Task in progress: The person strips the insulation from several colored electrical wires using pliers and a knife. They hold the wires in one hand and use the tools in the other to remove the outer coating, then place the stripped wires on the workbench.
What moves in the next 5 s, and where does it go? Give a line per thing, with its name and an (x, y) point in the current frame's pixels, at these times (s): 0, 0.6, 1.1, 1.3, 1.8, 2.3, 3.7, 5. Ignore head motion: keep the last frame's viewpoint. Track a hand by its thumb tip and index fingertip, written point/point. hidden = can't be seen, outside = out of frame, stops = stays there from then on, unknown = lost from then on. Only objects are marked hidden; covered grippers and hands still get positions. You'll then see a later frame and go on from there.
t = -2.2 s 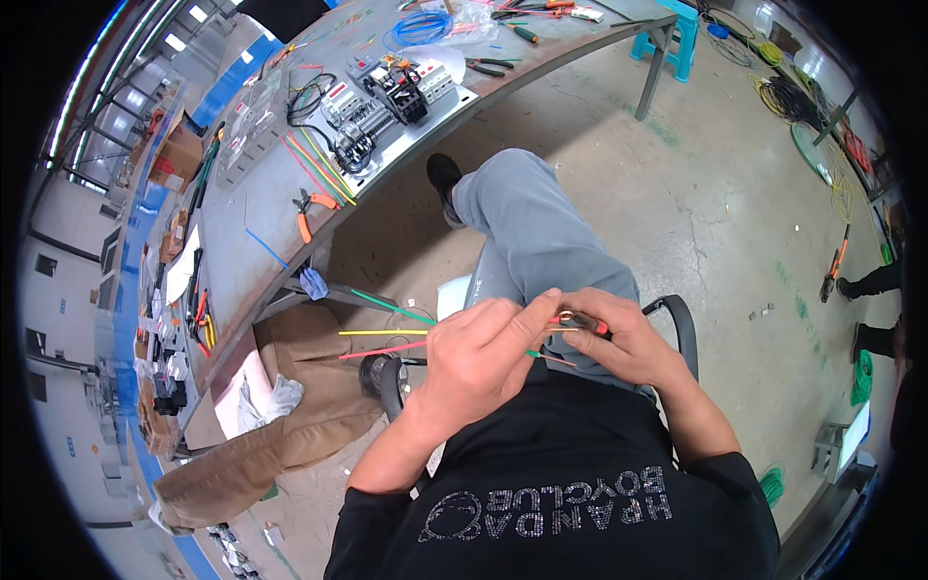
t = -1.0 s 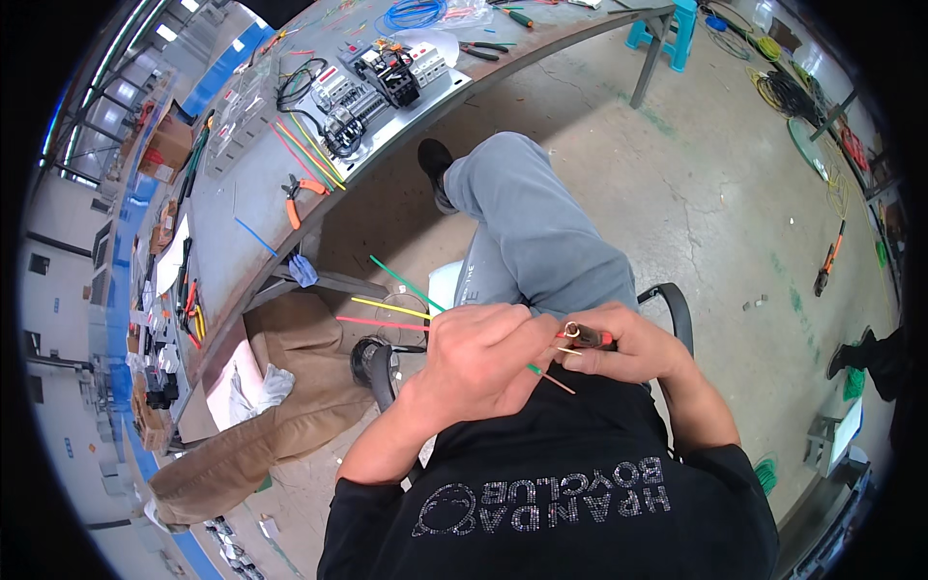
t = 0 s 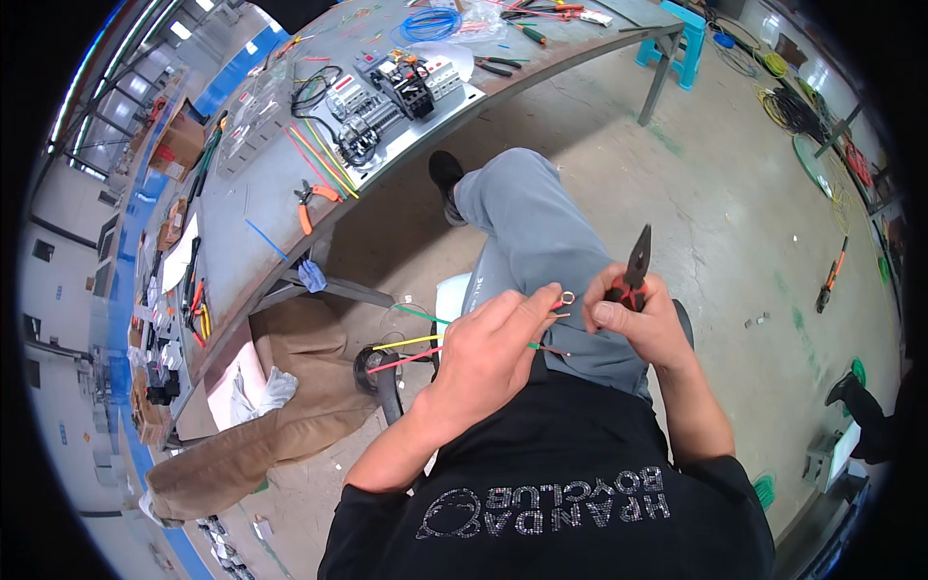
red-handled needle-nose pliers: (634, 275) (646, 213) (608, 240) (612, 242) (577, 267) (551, 287) (555, 371) (559, 387)
red wire: (429, 354) (524, 272) (273, 222) (277, 233) stops
yellow wire: (429, 339) (345, 406) (329, 313) (311, 295) (334, 369) (501, 272) (392, 311) (408, 309)
green wire: (438, 320) (353, 308) (325, 303) (299, 284) (341, 291) (455, 308) (433, 291) (449, 297)
left hand: (544, 320)/(555, 289) (451, 323)/(452, 315) (273, 235)/(283, 238) (249, 239)/(258, 245) (335, 245)/(350, 232) (498, 286)/(508, 279) (517, 370)/(519, 346) (509, 379)/(527, 343)
right hand: (591, 311)/(591, 307) (620, 216)/(609, 225) (590, 243)/(579, 245) (589, 246)/(578, 248) (561, 282)/(551, 276) (544, 303)/(546, 266) (534, 407)/(531, 405) (570, 428)/(530, 450)

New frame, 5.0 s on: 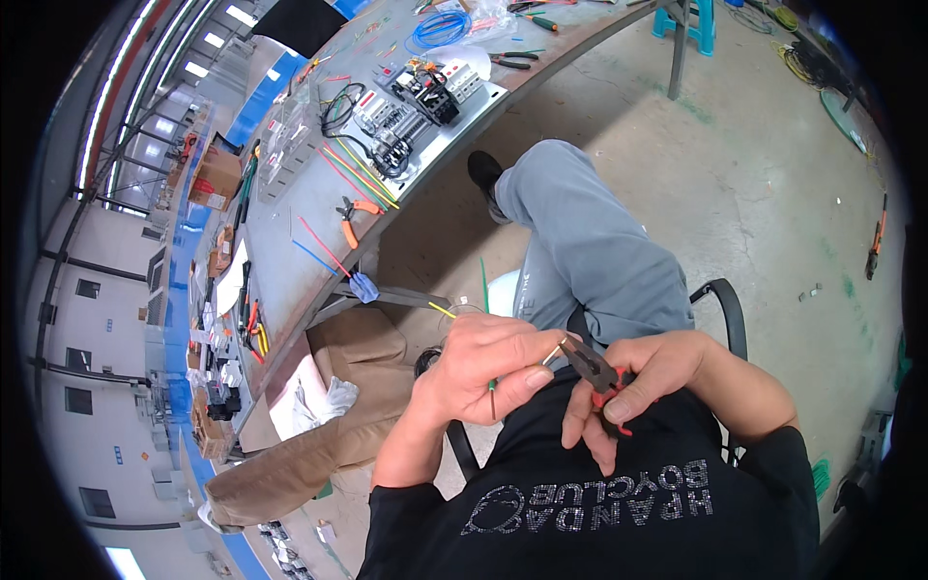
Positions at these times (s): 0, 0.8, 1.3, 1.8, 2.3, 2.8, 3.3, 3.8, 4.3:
red-handled needle-nose pliers: (602, 380) (597, 417) (607, 365) (605, 331) (622, 362) (625, 348) (633, 314) (636, 273) (623, 258)
yellow wire: (447, 312) (487, 303) (423, 350) (437, 360) (444, 354) (441, 378) (441, 375) (459, 386) (439, 402)
green wire: (486, 297) (514, 304) (447, 325) (458, 322) (471, 322) (461, 342) (457, 332) (475, 335) hidden
left hand: (549, 375)/(567, 337) (535, 402)/(571, 370) (558, 348)/(567, 314) (562, 339)/(574, 296) (565, 373)/(587, 321) (563, 369)/(585, 322) (566, 325)/(568, 296) (576, 321)/(582, 295) (577, 320)/(582, 299)
right hand: (612, 422)/(574, 444) (607, 454)/(609, 473) (574, 380)/(592, 374) (583, 341)/(578, 323) (596, 401)/(598, 393) (597, 358)/(599, 341) (609, 333)/(596, 315) (594, 298)/(600, 301) (596, 288)/(600, 294)

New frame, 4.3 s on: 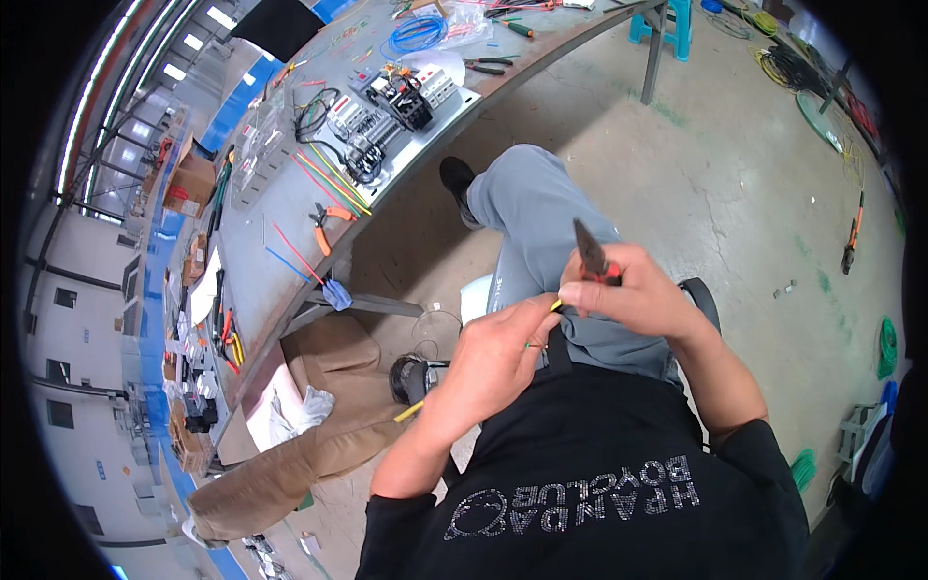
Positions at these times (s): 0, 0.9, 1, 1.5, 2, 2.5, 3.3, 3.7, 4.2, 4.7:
red-handled needle-nose pliers: (596, 260) (571, 293) (571, 293) (587, 297) (593, 305) (594, 300) (598, 297) (640, 218) (634, 223) (624, 223)
yellow wire: (416, 407) (533, 289) (532, 289) (416, 403) (426, 394) (433, 390) (426, 384) (553, 273) (310, 251) (272, 250)
green wire: hidden hidden hidden hidden (455, 340) (448, 349) (451, 337) (426, 334) (404, 331) (334, 314)
left hand: (551, 322)/(555, 301) (529, 299)/(539, 285) (529, 300)/(537, 287) (550, 321)/(556, 304) (565, 327)/(566, 309) (569, 310)/(548, 329) (553, 319)/(559, 307) (473, 346)/(483, 346) (321, 261)/(334, 259) (275, 258)/(285, 262)
right hand: (569, 290)/(573, 296) (559, 307)/(554, 263) (561, 308)/(555, 264) (567, 309)/(571, 284) (565, 316)/(574, 301) (564, 292)/(582, 290) (563, 287)/(585, 285) (606, 225)/(612, 227) (605, 228)/(597, 219) (598, 229)/(592, 222)

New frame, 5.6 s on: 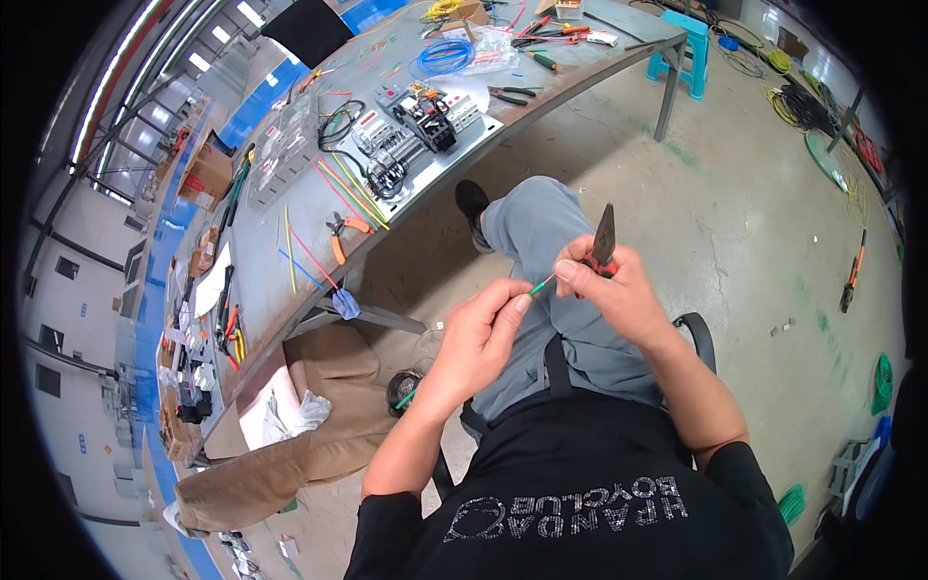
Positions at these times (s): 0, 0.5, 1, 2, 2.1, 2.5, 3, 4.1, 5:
red-handled needle-nose pliers: (603, 251) (577, 359) (578, 301) (575, 317) (575, 318) (589, 356) (576, 393) (576, 388) (574, 358)
green wire: (534, 291) (423, 356) (424, 374) (423, 387) (423, 387) (415, 365) (424, 328) (440, 329) (425, 358)
left hand: (528, 302)/(528, 290) (517, 302)/(522, 285) (517, 305)/(521, 288) (530, 320)/(531, 303) (531, 322)/(533, 303) (542, 358)/(552, 336) (532, 409)/(526, 383) (537, 408)/(531, 380) (541, 367)/(535, 355)
right hand: (562, 269)/(563, 273) (565, 380)/(559, 367) (569, 315)/(572, 286) (568, 328)/(576, 314) (568, 330)/(577, 319) (564, 377)/(582, 367) (554, 422)/(554, 407) (556, 411)/(553, 395) (561, 367)/(562, 349)

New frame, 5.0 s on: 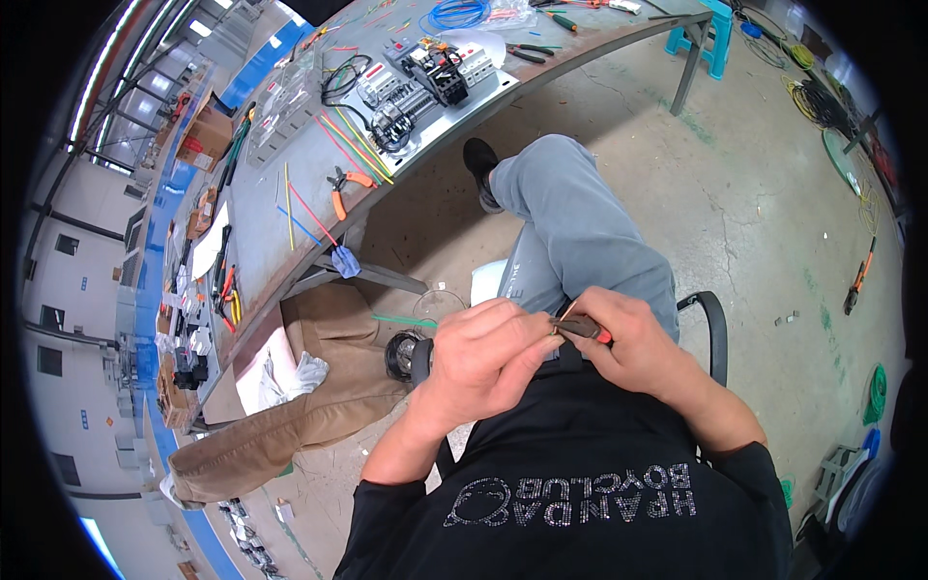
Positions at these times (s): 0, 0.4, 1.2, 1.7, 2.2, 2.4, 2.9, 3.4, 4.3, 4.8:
red-handled needle-nose pliers: (587, 329) (605, 322) (596, 383) (584, 406) (598, 350) (596, 324) (601, 353) (611, 354) (613, 339) (609, 310)
green wire: (426, 323) (447, 313) (488, 292) (488, 288) (453, 318) (452, 336) (455, 326) (465, 319) (461, 319) (443, 352)
left hand: (554, 338)/(549, 324) (532, 323)/(537, 290) (533, 366)/(560, 342) (543, 384)/(565, 356) (554, 337)/(569, 290) (550, 323)/(560, 275) (557, 330)/(571, 302) (562, 344)/(578, 319) (558, 340)/(569, 298) (562, 323)/(562, 299)
right hand: (572, 338)/(575, 319) (583, 360)/(566, 348) (607, 422)/(585, 453) (576, 446)/(586, 459) (559, 361)/(580, 358) (569, 325)/(584, 320) (582, 388)/(559, 380) (595, 390)/(565, 374) (582, 338)/(586, 326) (581, 328)/(569, 298)

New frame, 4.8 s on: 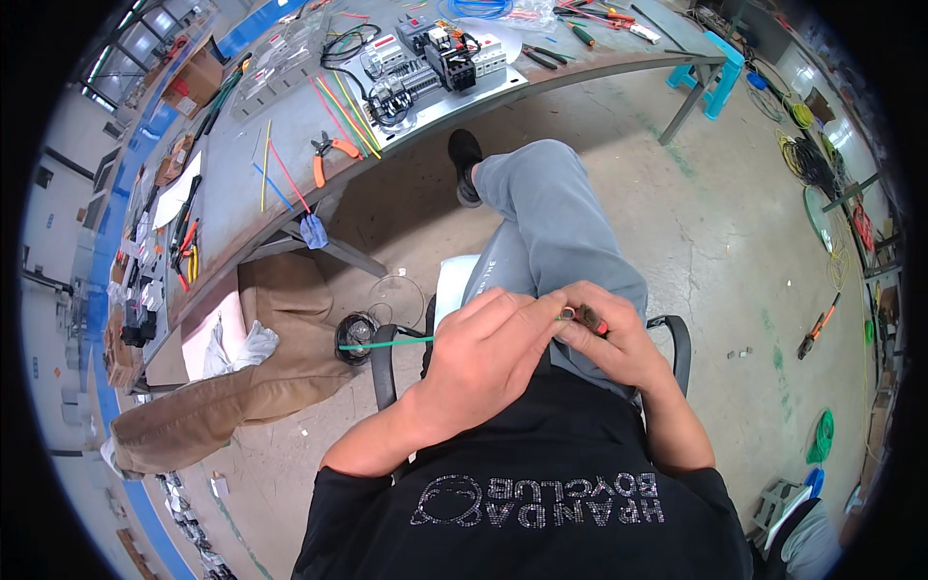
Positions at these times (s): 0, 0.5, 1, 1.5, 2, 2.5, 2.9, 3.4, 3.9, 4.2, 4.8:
red-handled needle-nose pliers: (590, 319) (621, 292) (622, 288) (605, 270) (676, 229) (659, 189) (646, 162) (630, 134) (606, 139) stops
green wire: (423, 341) (420, 353) (431, 358) (405, 350) (375, 269) (398, 359) (394, 272) (405, 78) (442, 83) (441, 75) (444, 72)
left hand: (549, 326)/(555, 302) (546, 319)/(552, 301) (553, 317)/(556, 302) (526, 310)/(538, 290) (382, 285)/(379, 285) (400, 364)/(403, 374) (385, 280)/(386, 287) (374, 27)/(380, 34) (414, 35)/(419, 42) (419, 36)/(419, 46) (425, 40)/(424, 51)
right hand: (560, 333)/(552, 302) (575, 313)/(565, 311) (575, 299)/(578, 305) (566, 284)/(569, 290) (662, 243)/(669, 253) (630, 309)/(633, 313) (609, 225)/(614, 232) (622, 141)/(621, 146) (598, 146)/(602, 148) (600, 147)/(608, 149) (597, 143)/(599, 144)

